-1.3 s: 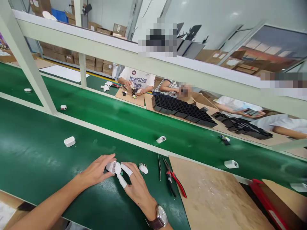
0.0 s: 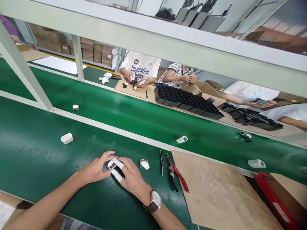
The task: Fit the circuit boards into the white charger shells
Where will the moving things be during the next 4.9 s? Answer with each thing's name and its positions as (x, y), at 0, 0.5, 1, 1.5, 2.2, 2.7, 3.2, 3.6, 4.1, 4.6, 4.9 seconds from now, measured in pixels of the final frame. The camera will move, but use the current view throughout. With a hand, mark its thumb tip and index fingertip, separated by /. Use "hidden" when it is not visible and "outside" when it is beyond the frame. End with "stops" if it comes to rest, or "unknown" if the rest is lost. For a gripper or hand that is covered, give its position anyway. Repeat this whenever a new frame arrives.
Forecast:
white charger shell: (112, 164) (111, 165) (110, 165) (113, 176) (146, 187) (134, 120) (166, 134) stops
circuit board with white pad: (144, 164) (144, 164) (144, 164) (144, 164) (142, 162) (137, 165) (143, 165) stops
circuit board with white pad: (75, 107) (75, 107) (75, 107) (75, 107) (75, 107) (116, 117) (137, 155) (136, 170) (137, 174) (138, 173) (132, 171)
white charger shell: (67, 138) (67, 138) (67, 138) (67, 138) (67, 138) (67, 138) (67, 138) (70, 139) (115, 159) (117, 163) (115, 164)
left hand: (109, 171)/(115, 152) (109, 168)/(113, 153) (111, 168)/(114, 153) (110, 169)/(113, 150) (114, 170)/(116, 171) (123, 123)/(123, 117) (122, 149)/(128, 147) (79, 141)/(80, 131) (118, 163)/(122, 152) (115, 167)/(119, 149) (116, 168)/(120, 151)
right hand: (115, 170)/(112, 160) (114, 169)/(110, 157) (115, 168)/(109, 162) (112, 168)/(107, 163) (149, 169)/(148, 164) (144, 170)/(142, 159) (146, 172)/(147, 158) (129, 170)/(122, 161) (128, 170)/(125, 159) (130, 170)/(128, 160) (127, 171)/(123, 162)

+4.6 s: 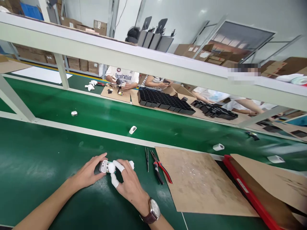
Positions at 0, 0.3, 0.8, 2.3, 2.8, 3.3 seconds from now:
circuit board with white pad: (111, 167) (103, 165) (97, 166) hidden (119, 160) hidden
white charger shell: (104, 167) (102, 167) (102, 168) hidden (106, 154) (103, 117)
right hand: (116, 171)/(113, 161) (113, 172)/(108, 164) (110, 173)/(106, 165) unknown

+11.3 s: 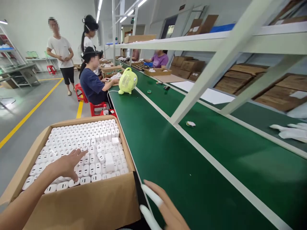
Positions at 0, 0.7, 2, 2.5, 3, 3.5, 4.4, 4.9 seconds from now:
handful of white charger shells: (84, 180) (90, 174) (96, 169) (97, 160) (101, 166) (118, 143) (187, 175) (192, 167)
left hand: (73, 178)/(86, 152) (79, 179)/(90, 163) (90, 177)/(97, 163) unknown
right hand: (150, 211)/(145, 184) (99, 177)/(97, 169) (105, 177)/(101, 165) (98, 167)/(102, 161) unknown

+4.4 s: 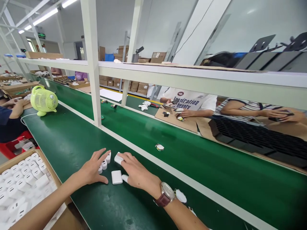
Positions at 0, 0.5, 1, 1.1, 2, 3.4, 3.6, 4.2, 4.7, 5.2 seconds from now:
handful of white charger shells: (110, 166) (111, 158) (103, 163) (102, 159) (105, 155) (115, 152) stops
handful of white charger shells: hidden hidden hidden hidden hidden (15, 228) (15, 228) (24, 219) (21, 219) (26, 210)
left hand: (106, 181)/(109, 151) (106, 155)/(105, 152) (106, 153)/(111, 158) (104, 147)/(108, 157) (116, 151)/(117, 143) (56, 167)/(57, 156) outside outside/(23, 202) outside/(23, 211) outside/(28, 200)
right hand: (126, 176)/(116, 167) (126, 171)/(124, 170) (106, 174)/(109, 147) (103, 168)/(105, 147) (117, 164)/(118, 158) (140, 192)/(130, 172) (67, 212)/(60, 196) (41, 222)/(25, 217) (36, 226)/(19, 214) (31, 229)/(24, 208)

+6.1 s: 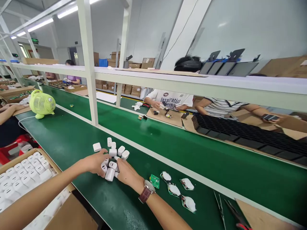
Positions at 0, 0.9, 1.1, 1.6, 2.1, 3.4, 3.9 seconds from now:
handful of white charger shells: (110, 169) (112, 168) (113, 169) (113, 163) (102, 160) (94, 156) (110, 156)
left hand: (103, 177)/(112, 160) (102, 170)/(107, 160) (97, 174)/(109, 164) (100, 158)/(101, 153) (86, 148)/(84, 139) (90, 171)/(87, 145) (107, 159)/(108, 143)
right hand: (118, 173)/(114, 166) (132, 175)/(126, 177) (128, 171)/(125, 167) (132, 168)/(128, 159) (115, 164)/(112, 161) (101, 149)/(98, 151) (127, 168)/(125, 166)

